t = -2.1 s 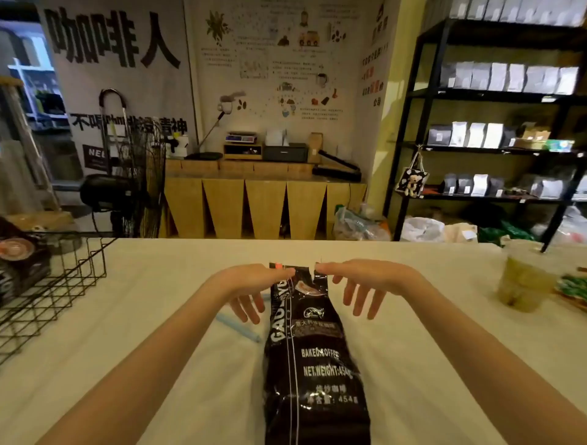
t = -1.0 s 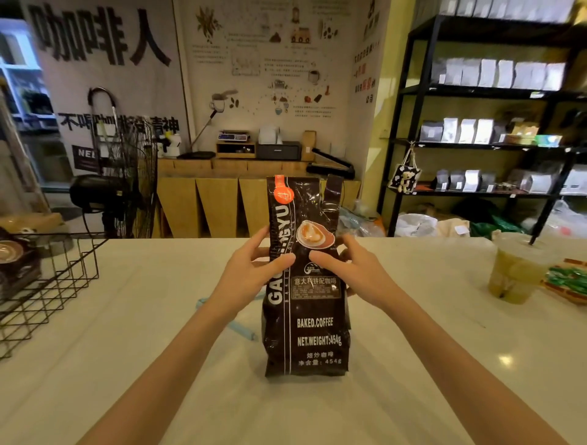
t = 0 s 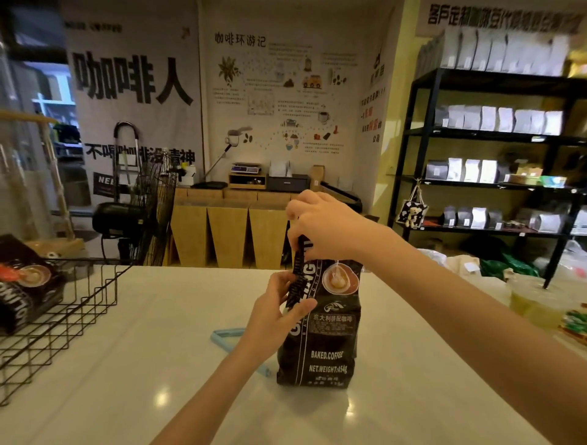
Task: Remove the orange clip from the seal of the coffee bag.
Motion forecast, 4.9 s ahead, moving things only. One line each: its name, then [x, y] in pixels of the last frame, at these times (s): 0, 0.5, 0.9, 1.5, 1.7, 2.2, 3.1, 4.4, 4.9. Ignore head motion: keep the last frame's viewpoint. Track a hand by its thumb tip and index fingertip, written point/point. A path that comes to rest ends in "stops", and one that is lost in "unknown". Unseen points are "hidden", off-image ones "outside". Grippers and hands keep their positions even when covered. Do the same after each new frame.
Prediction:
left hand: [319, 299]/[302, 275] [305, 302]/[307, 293] [307, 301]/[304, 288] [305, 299]/[306, 294] [309, 286]/[308, 283] [298, 283]/[302, 280] [314, 286]/[317, 277] [309, 271]/[307, 263] [354, 212]/[326, 167]
right hand: [297, 248]/[287, 241] [301, 246]/[302, 241] [303, 242]/[304, 240] [306, 239]/[309, 239] [294, 227]/[284, 215] [299, 241]/[303, 237] [300, 236]/[309, 233] [353, 260]/[375, 239] [331, 281]/[336, 278]

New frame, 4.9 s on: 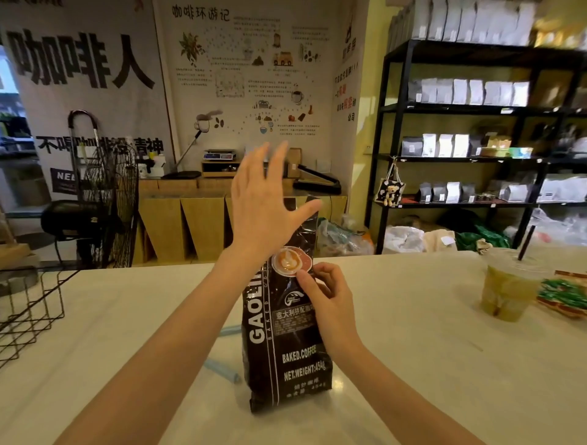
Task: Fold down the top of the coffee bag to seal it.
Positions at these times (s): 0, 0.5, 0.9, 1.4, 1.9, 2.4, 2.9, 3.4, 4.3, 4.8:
dark brown coffee bag: [286, 307] [280, 309] [274, 305] [275, 309] [271, 309] [270, 310] [265, 312] [275, 309] [278, 313] [281, 319]
left hand: [318, 195]/[283, 144] [310, 190]/[305, 209] [296, 185]/[296, 192] [328, 190]/[313, 201] [309, 185]/[303, 201] [320, 170]/[295, 197] [315, 169]/[296, 195] [281, 232]/[238, 200] [270, 257]/[271, 263] [251, 248]/[268, 260]
right hand: [297, 274]/[303, 270] [303, 285]/[305, 281] [299, 284]/[306, 289] [306, 289]/[303, 286] [299, 289]/[296, 295] [296, 284]/[284, 285] [299, 277]/[282, 284] [286, 257]/[283, 250] [281, 259]/[283, 257] [297, 246]/[299, 239]

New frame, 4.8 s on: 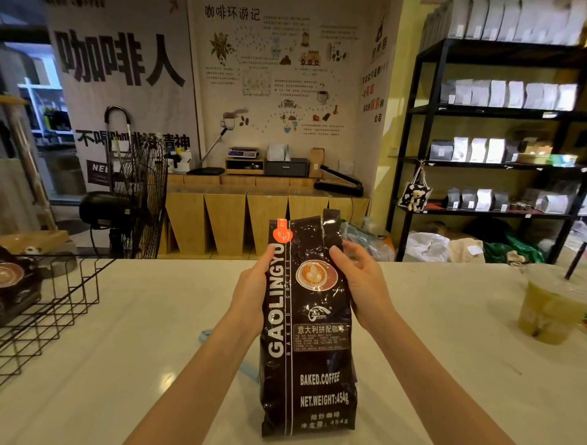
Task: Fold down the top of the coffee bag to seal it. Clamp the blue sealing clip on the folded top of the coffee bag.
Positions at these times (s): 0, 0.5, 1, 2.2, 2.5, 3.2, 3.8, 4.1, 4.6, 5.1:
dark brown coffee bag: [309, 323] [312, 327] [313, 339] [323, 355] [321, 358] [321, 359] [322, 358] [322, 358] [322, 361] [322, 366]
light blue sealing clip: [246, 367] [246, 367] [246, 367] [246, 367] [246, 367] [246, 367] [239, 339] [248, 294] [303, 263] [304, 286]
left hand: [282, 250]/[298, 262] [280, 245]/[293, 226] [294, 255]/[296, 258] [299, 263]/[309, 271] [294, 254]/[304, 275] [271, 262]/[286, 270] [222, 347]/[232, 340] [239, 297]/[243, 295] [278, 269]/[287, 255] [278, 284]/[287, 258]
right hand: [328, 250]/[330, 243] [328, 265]/[328, 236] [332, 259]/[328, 251] [338, 261]/[329, 266] [323, 266]/[323, 272] [322, 268]/[323, 272] [321, 268]/[324, 270] stops

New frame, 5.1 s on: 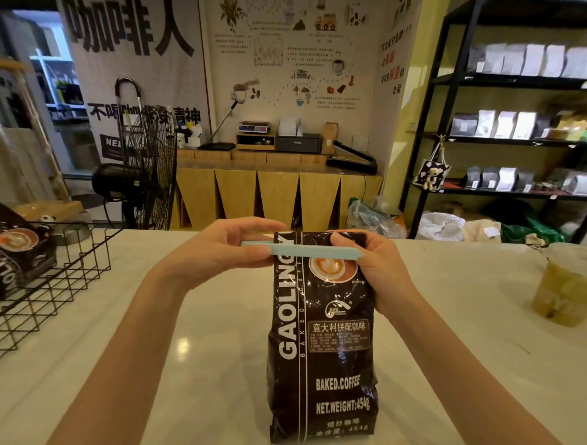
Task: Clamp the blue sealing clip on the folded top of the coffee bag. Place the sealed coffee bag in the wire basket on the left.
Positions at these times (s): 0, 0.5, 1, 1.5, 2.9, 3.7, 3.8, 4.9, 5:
dark brown coffee bag: [323, 335] [325, 336] [326, 339] [319, 333] [307, 332] [307, 332] [308, 333] [228, 264] [177, 239]
light blue sealing clip: [303, 250] [330, 238] [336, 240] [331, 237] [336, 238] [335, 241] [332, 242] [127, 173] outside
left hand: [280, 252]/[290, 227] [302, 245]/[313, 221] [302, 252]/[316, 218] [297, 245]/[308, 223] [355, 240]/[355, 227] [355, 251]/[346, 198] [345, 255]/[310, 178] [212, 235]/[196, 209] [156, 210]/[147, 185]
right hand: [330, 237]/[329, 237] [332, 238]/[330, 239] [379, 196]/[327, 215] [360, 244]/[346, 240] [358, 245]/[346, 232] [358, 244]/[351, 230] [360, 245]/[352, 234] [246, 256]/[248, 229] [196, 231]/[201, 207]

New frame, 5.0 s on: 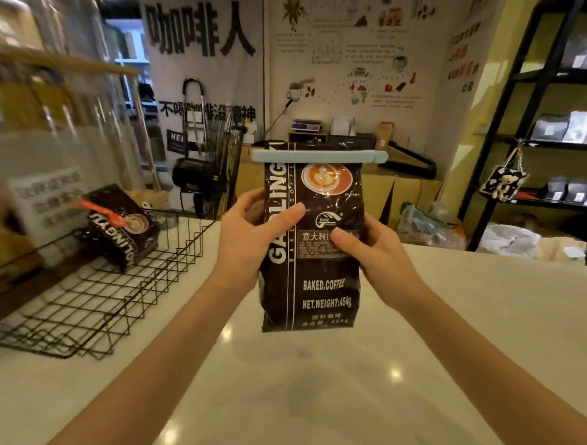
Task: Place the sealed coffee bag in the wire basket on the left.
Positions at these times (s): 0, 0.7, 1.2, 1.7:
dark brown coffee bag: [311, 240] [37, 221] [15, 259] [11, 261]
light blue sealing clip: [319, 156] [17, 152] outside outside
left hand: [303, 213]/[280, 187] [29, 194]/outside [1, 233]/outside [2, 239]/outside
right hand: [333, 235]/[330, 211] [54, 206]/[63, 209] [18, 245]/[40, 245] [15, 251]/[45, 243]

